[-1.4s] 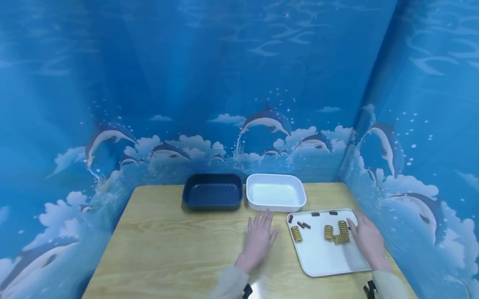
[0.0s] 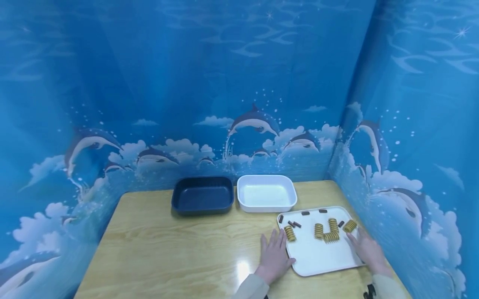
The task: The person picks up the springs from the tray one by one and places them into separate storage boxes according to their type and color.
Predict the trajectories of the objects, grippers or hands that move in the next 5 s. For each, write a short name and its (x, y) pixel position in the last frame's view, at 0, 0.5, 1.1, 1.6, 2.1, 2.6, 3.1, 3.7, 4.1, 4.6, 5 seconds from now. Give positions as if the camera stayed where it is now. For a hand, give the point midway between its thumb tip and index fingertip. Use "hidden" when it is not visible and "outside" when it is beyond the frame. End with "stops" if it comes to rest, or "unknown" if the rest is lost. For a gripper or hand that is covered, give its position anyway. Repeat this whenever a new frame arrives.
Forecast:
white tray: (323, 241) (315, 242) (309, 243) (304, 244) (300, 244) (295, 245) (291, 245) (284, 246) (281, 245) (284, 245) (285, 245)
right hand: (355, 231) (349, 233) (344, 234) (339, 235) (335, 236) (332, 236) (328, 238) (322, 239) (319, 239) (323, 233) (323, 234)

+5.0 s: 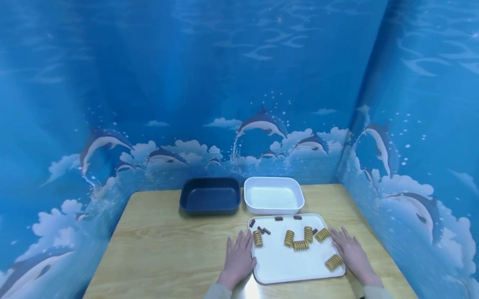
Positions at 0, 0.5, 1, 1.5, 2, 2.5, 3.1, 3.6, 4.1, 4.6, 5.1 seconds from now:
white tray: (293, 248) (291, 248) (285, 248) (280, 250) (275, 250) (271, 251) (264, 250) (260, 249) (255, 250) (251, 250) (249, 250)
left hand: (254, 247) (253, 247) (247, 247) (242, 247) (236, 248) (232, 248) (226, 247) (220, 247) unknown
right hand: (331, 237) (330, 238) (324, 239) (320, 240) (315, 241) (311, 241) (305, 241) (300, 240) (296, 241) (292, 241) (289, 241)

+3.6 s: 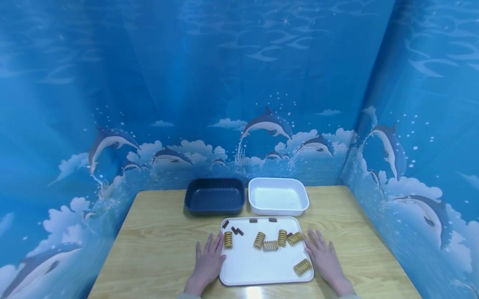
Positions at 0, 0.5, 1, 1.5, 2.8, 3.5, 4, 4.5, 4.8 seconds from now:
white tray: (263, 250) (259, 251) (255, 250) (252, 250) stops
large yellow spring: (228, 239) (228, 239) (228, 239) (228, 239) (228, 239) (228, 239) (228, 239) (207, 239) (213, 238)
right hand: (304, 242) (300, 242) (296, 242) (293, 242) (284, 237) stops

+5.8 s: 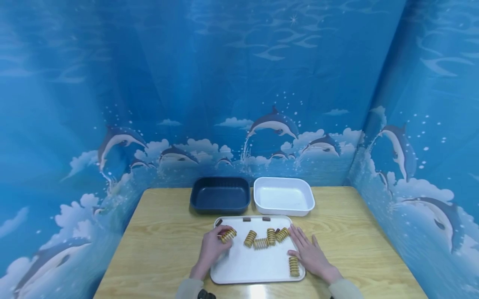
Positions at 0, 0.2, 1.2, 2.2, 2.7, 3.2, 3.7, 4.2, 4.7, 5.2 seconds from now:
large yellow spring: (228, 236) (227, 234) (214, 194) (216, 201) stops
left hand: (230, 236) (230, 235) (217, 195) (214, 204) (217, 190) (220, 198) (221, 217) (221, 222) (223, 226) (228, 220)

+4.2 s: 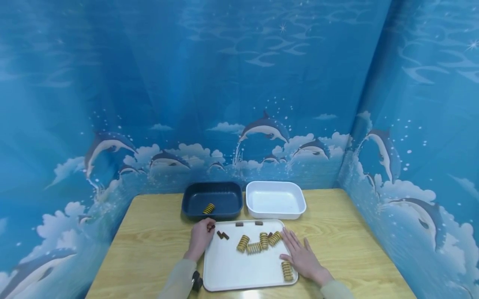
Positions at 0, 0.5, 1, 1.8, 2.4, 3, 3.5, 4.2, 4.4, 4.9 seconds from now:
small brown spring: (210, 228) (214, 230) (217, 222) (232, 209) (254, 196) (265, 201) (263, 203) (259, 206) stops
left hand: (214, 227) (216, 231) (221, 225) (237, 211) (257, 198) (265, 204) (258, 207) (259, 201) (259, 196) (242, 202)

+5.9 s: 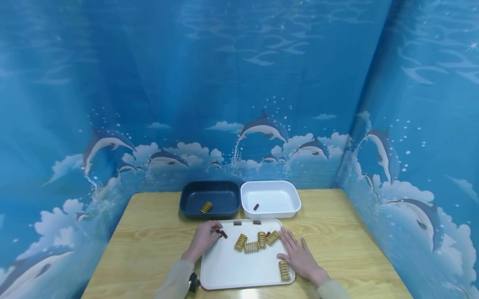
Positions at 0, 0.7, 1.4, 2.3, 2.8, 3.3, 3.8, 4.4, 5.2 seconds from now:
small brown spring: (219, 232) (217, 234) (220, 226) (237, 205) (249, 196) hidden hidden (253, 206) (253, 206)
left hand: (220, 232) (222, 238) (224, 230) (242, 208) (252, 198) (254, 202) (254, 203) (248, 195) (235, 210)

